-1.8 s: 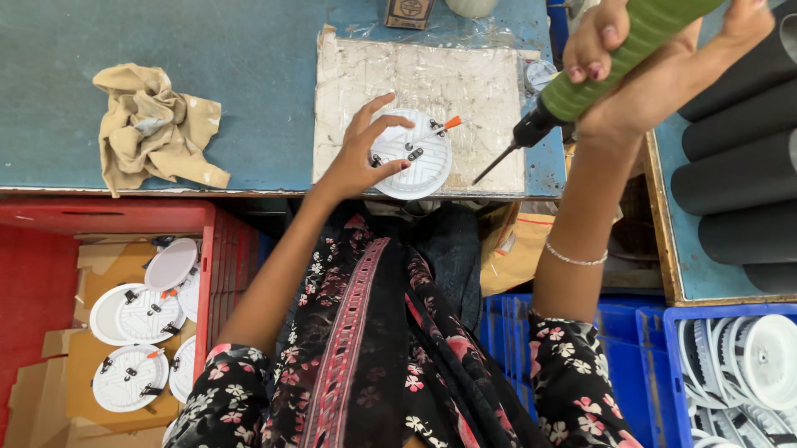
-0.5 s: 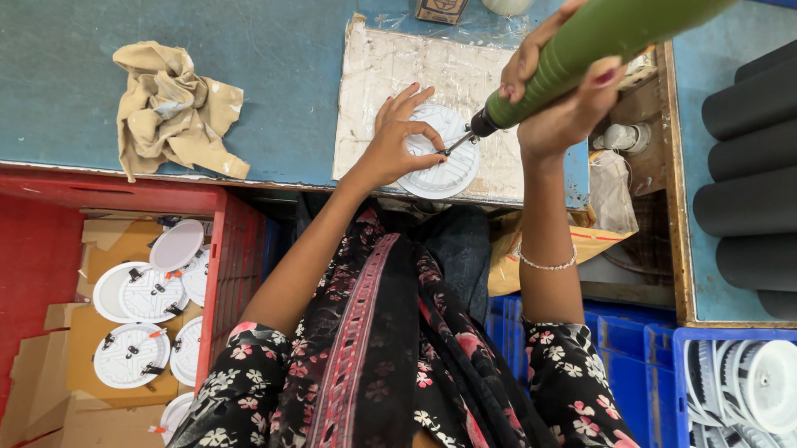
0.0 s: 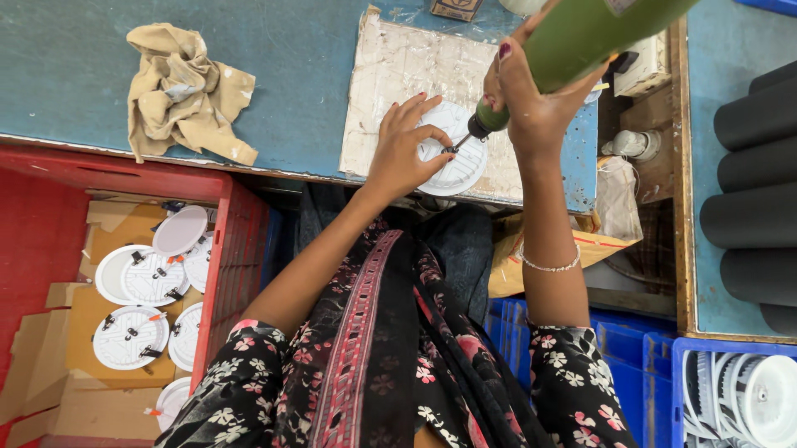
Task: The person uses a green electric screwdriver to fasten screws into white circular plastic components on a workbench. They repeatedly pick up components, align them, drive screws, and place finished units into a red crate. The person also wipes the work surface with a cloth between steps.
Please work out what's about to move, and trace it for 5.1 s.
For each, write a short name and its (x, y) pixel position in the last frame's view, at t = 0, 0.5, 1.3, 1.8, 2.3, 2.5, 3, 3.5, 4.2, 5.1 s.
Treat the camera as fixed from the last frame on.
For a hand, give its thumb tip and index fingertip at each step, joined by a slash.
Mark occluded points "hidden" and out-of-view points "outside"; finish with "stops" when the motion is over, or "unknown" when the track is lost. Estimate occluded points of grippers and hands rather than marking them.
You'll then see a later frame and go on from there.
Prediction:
green electric screwdriver: (567, 47) (550, 34) (581, 34) (569, 33) (583, 29) (576, 28) (571, 33) (554, 40) (582, 32) (579, 45)
small black plastic clip: (450, 151) (449, 146) (448, 147) (450, 148) (449, 147) (449, 146) (449, 145) (449, 143) (444, 140) (444, 134)
left hand: (450, 159)/(444, 149) (449, 155)/(442, 145) (448, 155)/(442, 146) (450, 156)/(445, 147) (449, 155)/(443, 146) (449, 154)/(443, 145) (449, 154)/(442, 145) (450, 153)/(442, 143) (445, 148)/(441, 139) (444, 141)/(440, 131)
right hand: (510, 45)/(559, 26) (504, 34)/(544, 16) (647, 53)/(569, 7) (540, 12)/(551, 21) (560, 10)/(579, 6) (545, 13)/(561, 13) (531, 17)/(546, 16) (512, 31)/(538, 24) (640, 28)/(592, 6) (670, 61)/(566, 22)

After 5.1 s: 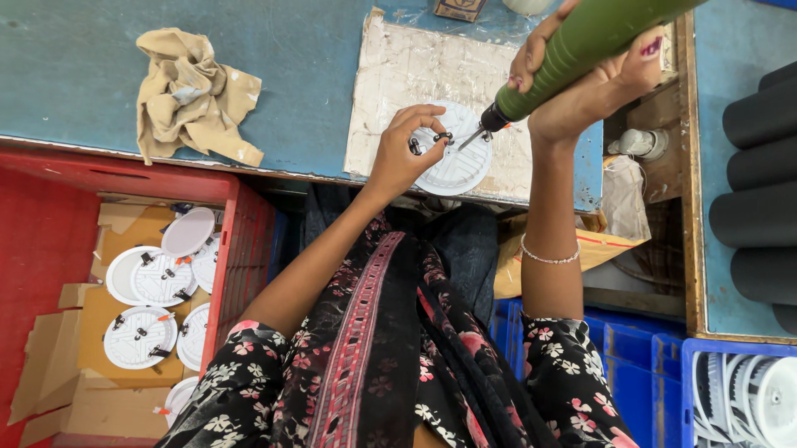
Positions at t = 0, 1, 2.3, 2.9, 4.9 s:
green electric screwdriver: (579, 44) (656, 31) (676, 30) stops
white round light housing with orange connector: (450, 148) (450, 148) (450, 148) (436, 146) (412, 135)
small black plastic clip: (443, 137) (446, 141) (447, 142) (418, 106) hidden
left hand: (443, 144)/(439, 134) (446, 149)/(441, 140) (448, 151)/(443, 141) (412, 112)/(415, 101) unknown
right hand: (663, 57)/(557, 21) (795, 9)/outside (491, 156)/(514, 131) (450, 186)/(468, 161) outside

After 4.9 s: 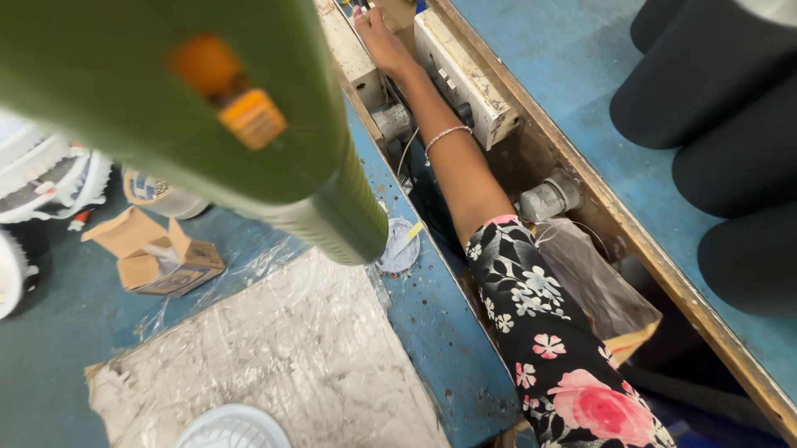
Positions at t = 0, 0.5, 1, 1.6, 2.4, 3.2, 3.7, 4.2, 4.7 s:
green electric screwdriver: (243, 124) (243, 124) (243, 124) (243, 124) (243, 124) (243, 124) (536, 75) (544, 160) (522, 191)
small black plastic clip: hidden outside outside outside outside (376, 447) (388, 438) (388, 436) (385, 443)
right hand: (353, 21)/(360, 23) (456, 230)/(452, 221) outside outside outside (393, 356)/(403, 346) (465, 304)/(376, 299) outside outside

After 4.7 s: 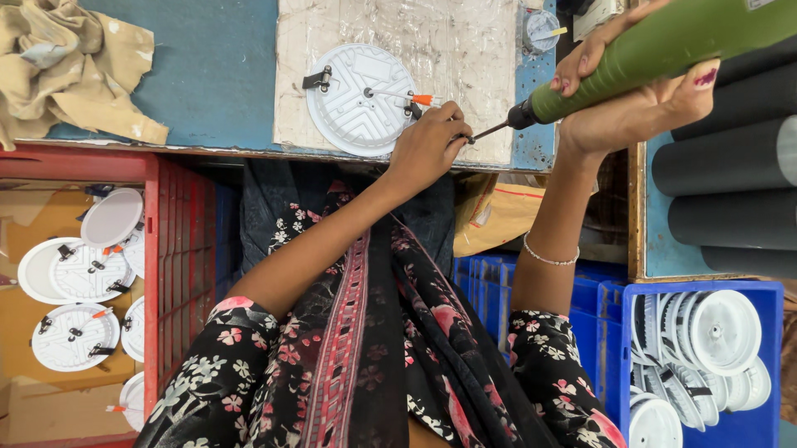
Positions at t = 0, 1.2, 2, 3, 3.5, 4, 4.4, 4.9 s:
green electric screwdriver: (648, 60) (669, 56) (649, 49) (637, 76) outside stops
small black plastic clip: (468, 139) hidden (473, 138) (473, 138) (475, 145) (476, 141) (441, 114) (403, 85)
left hand: (465, 142)/(465, 135) (455, 140)/(476, 133) (471, 145)/(471, 136) (471, 139)/(468, 136) (469, 144)/(468, 141) (396, 116)/(391, 80) (380, 85)/(374, 81) (356, 119)/(371, 97)
right hand: (724, 74)/(625, 24) (778, 71)/(674, 6) (753, 68)/(656, 13) (721, 65)/outside (530, 129)/(544, 107) (481, 150)/(482, 138) (449, 118)/(448, 107) (412, 91)/(409, 80)

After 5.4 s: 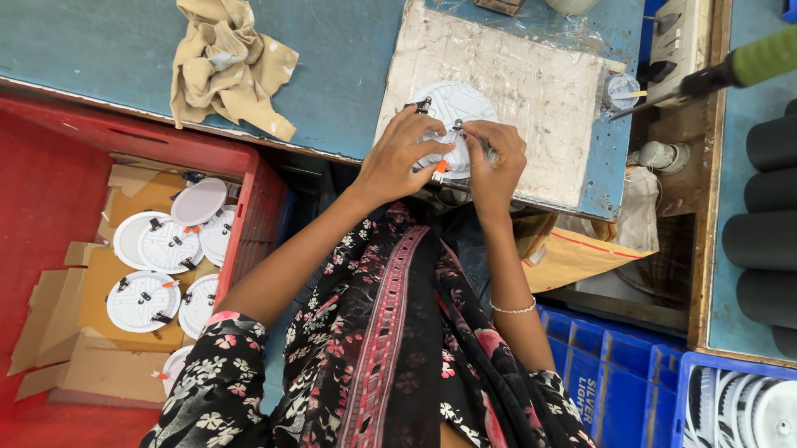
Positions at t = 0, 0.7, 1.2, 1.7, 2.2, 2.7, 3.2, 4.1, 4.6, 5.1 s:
green electric screwdriver: (760, 60) (760, 60) (760, 60) (722, 52) (704, 48) (641, 50) (617, 45) (579, 43) (598, 33) (593, 44)
left hand: (435, 165)/(451, 148) (431, 153)/(447, 136) (450, 139)/(450, 132) (449, 140)/(453, 134) (450, 140)/(450, 136) (450, 138)/(450, 133) (450, 138)/(449, 133) (445, 137)/(445, 129) stops
right hand: (467, 136)/(468, 128) (467, 141)/(460, 135) (471, 152)/(459, 137) unknown

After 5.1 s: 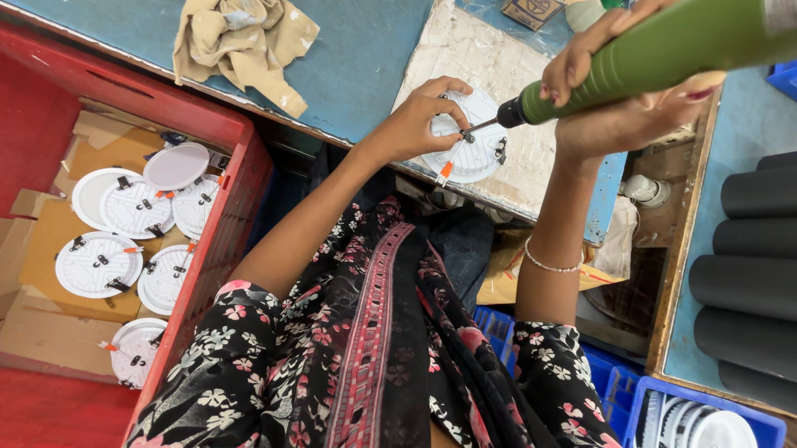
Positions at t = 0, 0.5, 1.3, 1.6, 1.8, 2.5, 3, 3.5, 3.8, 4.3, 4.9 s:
green electric screwdriver: (648, 57) (596, 48) (634, 75) (635, 67) (660, 59) (682, 57) (664, 62) (643, 67) (655, 47) (667, 50) (653, 58)
left hand: (454, 139)/(459, 132) (447, 98)/(459, 75) (446, 101)/(457, 85) (448, 101)/(457, 86) (449, 99)/(458, 87) stops
right hand: (683, 97)/(612, 35) (576, 21)/(567, 41) (623, 62)/(621, 46) (632, 51)/(613, 60) (664, 30)/(638, 46) (693, 25)/(684, 24) (666, 32)/(673, 22) (612, 51)/(625, 40) (643, 16)/(648, 10) (664, 20)/(649, 28) (731, 70)/(667, 14)

